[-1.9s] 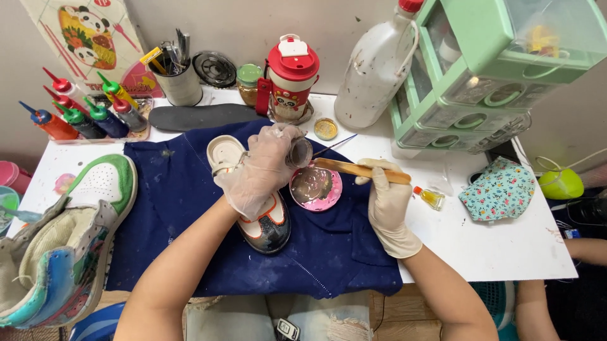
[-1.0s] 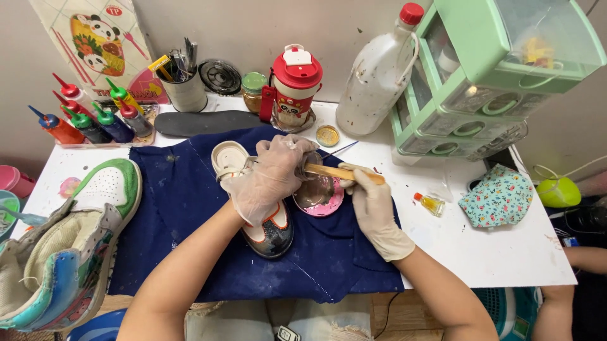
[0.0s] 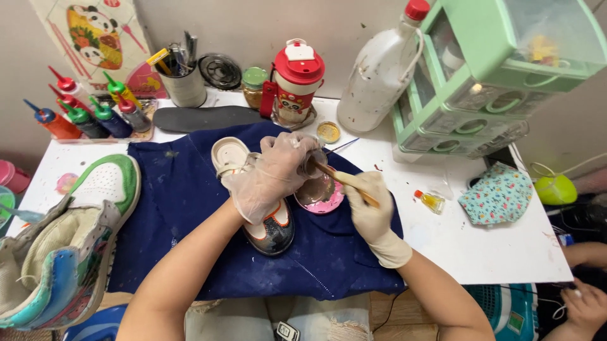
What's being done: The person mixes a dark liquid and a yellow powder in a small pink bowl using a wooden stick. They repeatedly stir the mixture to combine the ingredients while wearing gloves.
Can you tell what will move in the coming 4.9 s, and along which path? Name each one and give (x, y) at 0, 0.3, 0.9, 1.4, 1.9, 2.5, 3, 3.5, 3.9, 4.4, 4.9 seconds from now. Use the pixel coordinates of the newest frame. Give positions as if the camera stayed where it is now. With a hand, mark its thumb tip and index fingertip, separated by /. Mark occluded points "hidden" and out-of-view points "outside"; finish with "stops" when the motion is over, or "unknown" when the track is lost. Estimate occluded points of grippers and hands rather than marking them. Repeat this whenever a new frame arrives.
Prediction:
small glass jar: (312, 161) (312, 168) (295, 143) (305, 136) (337, 86) (332, 91) (329, 95) stops
wooden mixing stick: (345, 184) (339, 177) (369, 181) (343, 202) (347, 198) (344, 196) (346, 192) (348, 186) (348, 188) (353, 184) (352, 193)
left hand: (314, 175)/(313, 152) (314, 180)/(316, 157) (305, 161)/(291, 126) (313, 149)/(303, 107) (336, 106)/(330, 85) (328, 92)/(320, 69) (342, 115)/(345, 104) (353, 279)/(353, 240) (345, 272)/(346, 229) stops
right hand: (342, 181)/(340, 176) (334, 174)/(327, 164) (380, 172)/(366, 170) (344, 200)/(336, 196) (343, 195)/(337, 190) (340, 196)/(334, 190) (344, 193)/(337, 182) (344, 181)/(339, 180) (347, 179)/(339, 185) (354, 173)/(346, 177) (351, 179)/(359, 197)

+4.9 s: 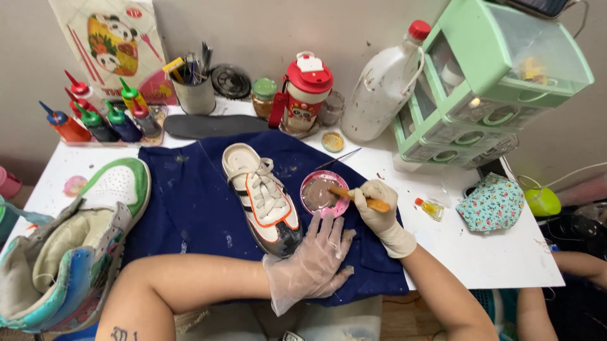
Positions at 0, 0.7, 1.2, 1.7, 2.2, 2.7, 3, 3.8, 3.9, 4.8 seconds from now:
wooden mixing stick: (358, 198) (362, 192) (349, 196) (361, 193) (365, 193) (367, 194) (373, 189) (375, 187) (362, 196) (363, 184)
right hand: (357, 185)/(365, 202) (365, 178)/(354, 189) (346, 184)/(339, 192) (363, 175)/(351, 192) (370, 174)/(358, 191) (371, 173)/(360, 193) (380, 170)/(365, 187) (380, 168)/(366, 184) (367, 178)/(353, 194) (367, 171)/(357, 179)

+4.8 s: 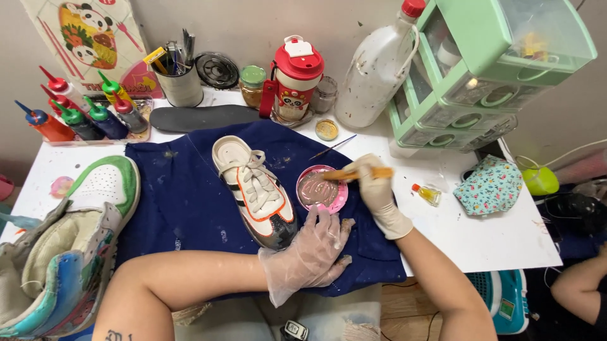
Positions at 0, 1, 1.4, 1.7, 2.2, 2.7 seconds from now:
wooden mixing stick: (357, 174) (351, 177) (345, 188) (355, 183) (355, 178) (358, 176)
right hand: (361, 160)/(350, 169) (348, 164)/(340, 171) (340, 172)/(332, 183) (351, 165)/(342, 180) (356, 162)/(345, 172) (360, 160)/(347, 172)

